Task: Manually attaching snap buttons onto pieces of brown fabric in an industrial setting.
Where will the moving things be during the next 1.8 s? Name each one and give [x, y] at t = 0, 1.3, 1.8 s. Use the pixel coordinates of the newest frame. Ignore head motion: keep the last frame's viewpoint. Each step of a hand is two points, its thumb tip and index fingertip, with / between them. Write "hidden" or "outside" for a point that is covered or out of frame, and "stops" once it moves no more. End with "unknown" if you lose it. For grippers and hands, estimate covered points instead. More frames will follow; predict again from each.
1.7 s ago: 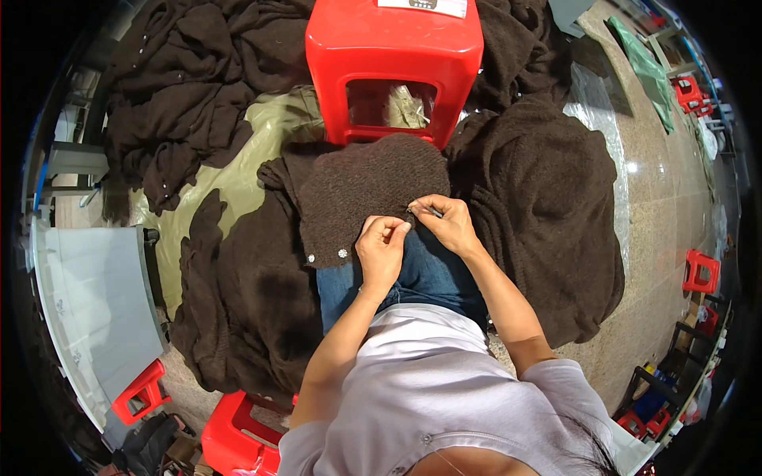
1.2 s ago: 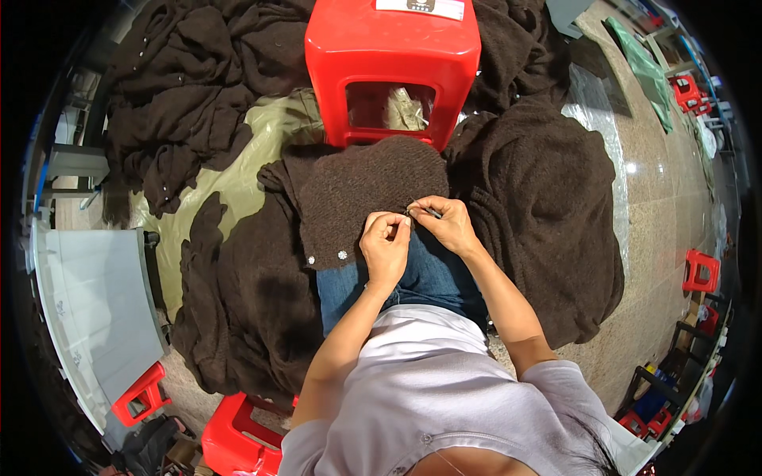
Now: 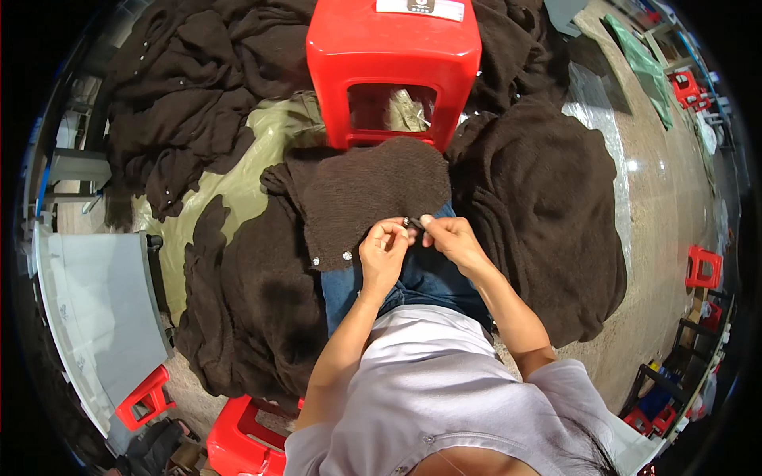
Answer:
brown knit cardigan with buttons: [367, 194] [466, 169] [604, 173]
left hand: [405, 231]/[406, 231] [294, 228]/[293, 216] outside

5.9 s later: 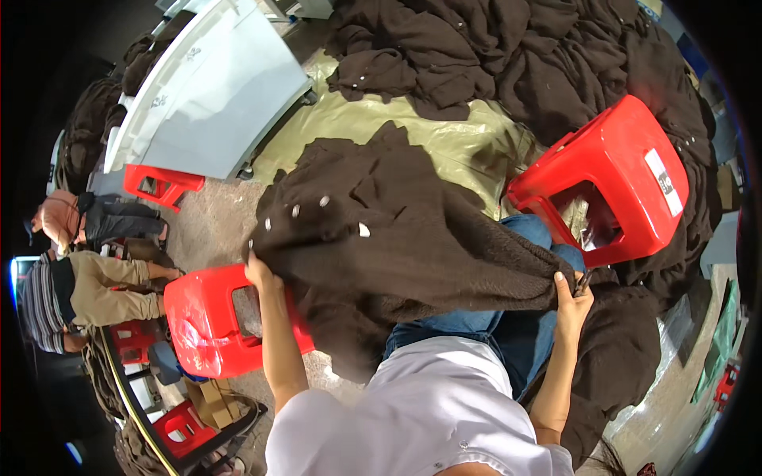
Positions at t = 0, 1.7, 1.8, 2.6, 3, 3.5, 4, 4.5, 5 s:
brown knit cardigan with buttons: [393, 244] [420, 176] [427, 167] [558, 238] [539, 260] [530, 257] stops
small black thread snips: [582, 283] [456, 195] [459, 188] hidden hidden [569, 348] [519, 326] [518, 322] [514, 320]
left hand: [251, 246]/[260, 241] [389, 31]/[408, 36] [397, 13]/[416, 19] [474, 191]/[478, 192] [474, 215]/[478, 219] [458, 234]/[463, 235] [480, 272]/[477, 252] stops
right hand: [560, 273]/[561, 272] [411, 210]/[465, 165] [411, 196]/[468, 156] [643, 323]/[653, 308] [601, 359]/[612, 346] [563, 347]/[571, 334] [514, 316]/[514, 312] [513, 316]/[512, 310] [509, 312]/[507, 307]

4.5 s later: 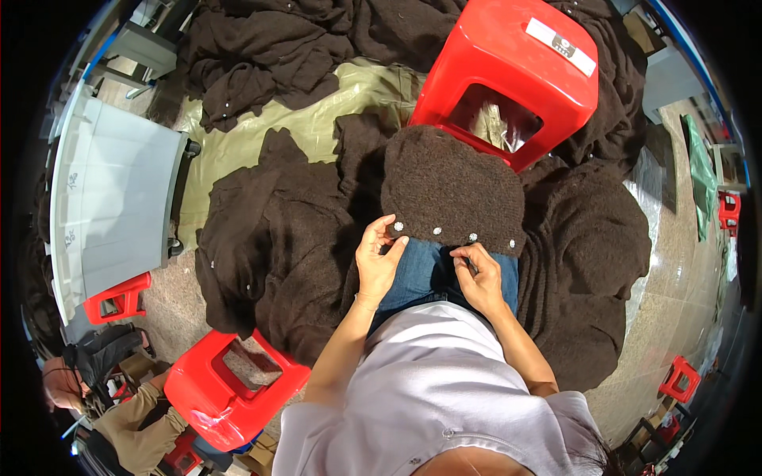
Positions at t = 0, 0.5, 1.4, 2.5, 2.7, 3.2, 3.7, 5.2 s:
small black thread snips: [469, 264] [464, 263] [417, 250] [422, 242] [421, 243] [421, 241] [415, 247] [411, 247]
left hand: [407, 238]/[395, 217] [401, 234]/[393, 220] [408, 242]/[402, 228] [403, 239]/[402, 232] [399, 237]/[399, 232] [397, 237]/[399, 234] stops
right hand: [461, 260]/[457, 255] [454, 258]/[450, 254] [416, 251]/[419, 252] [417, 242]/[419, 232] [415, 242]/[417, 232] [429, 239]/[421, 248] [424, 244]/[414, 267] [420, 246]/[413, 271]

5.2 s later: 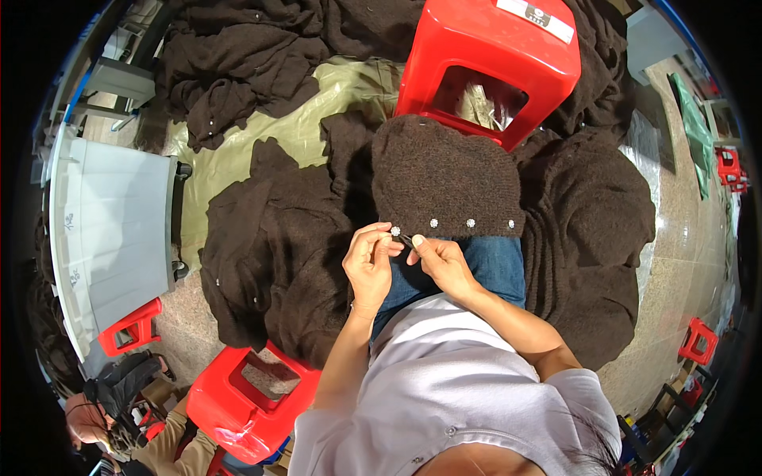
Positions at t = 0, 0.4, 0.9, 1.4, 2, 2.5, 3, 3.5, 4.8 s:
small black thread snips: [407, 240] [403, 242] [402, 240] [404, 246] [406, 244] [405, 244] [425, 266] [463, 237] [463, 245]
left hand: [389, 237]/[389, 233] [390, 238]/[391, 236] [388, 240]/[391, 237] [386, 240]/[389, 238] [381, 239]/[384, 238] [383, 239]/[385, 238] [358, 230]/[356, 228] [429, 241]/[423, 221] [417, 231]/[413, 231]
right hand: [416, 238]/[413, 264] [408, 241]/[411, 260] [410, 232]/[408, 261] [409, 233]/[408, 265] [410, 231]/[409, 263] [409, 232]/[409, 263] [429, 262]/[431, 288] [451, 238]/[443, 226] [450, 245]/[442, 243]

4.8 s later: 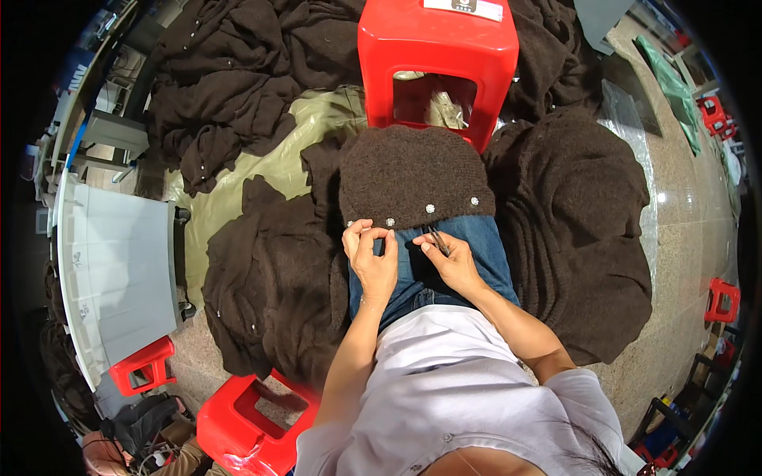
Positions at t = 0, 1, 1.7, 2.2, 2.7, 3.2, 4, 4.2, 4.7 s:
small black thread snips: [438, 242] [409, 237] [401, 236] [453, 243] [454, 242] [435, 235] [463, 234] [490, 239] [484, 235]
left hand: [390, 234]/[384, 235] [383, 232]/[383, 229] [377, 235]/[377, 231] [435, 224]/[419, 218] [426, 225]/[422, 223] [424, 230]/[419, 228] [423, 226]/[420, 224] [460, 221]/[453, 213] [467, 212]/[461, 210]
right hand: [424, 244]/[417, 243] [414, 224]/[409, 255] [406, 231]/[409, 261] [441, 243]/[439, 259] [443, 242]/[439, 258] [447, 224]/[434, 253] [472, 227]/[456, 256] [503, 226]/[479, 249] [496, 221]/[475, 245]

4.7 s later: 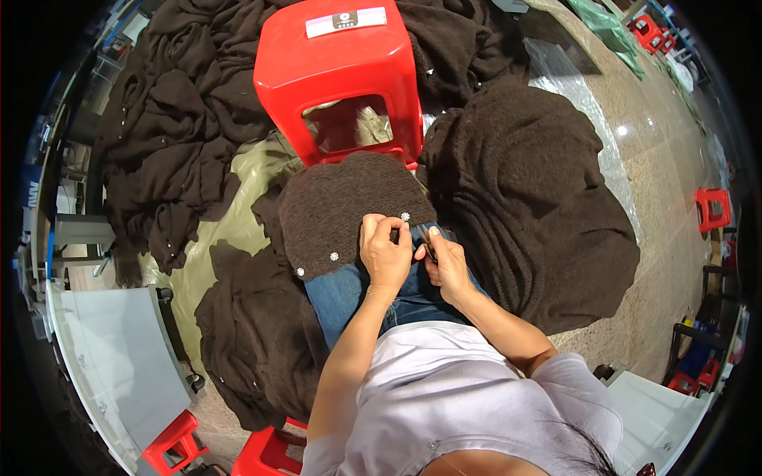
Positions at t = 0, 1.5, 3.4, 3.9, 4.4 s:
brown knit cardigan with buttons: [349, 207] [339, 211] [676, 111] [515, 191] [515, 191]
small black thread snips: [429, 244] [438, 216] hidden [611, 301] [385, 254]
left hand: [406, 227]/[399, 227] [282, 253]/[266, 238] unknown
right hand: [436, 227]/[423, 256] [419, 222]/[421, 234] unknown

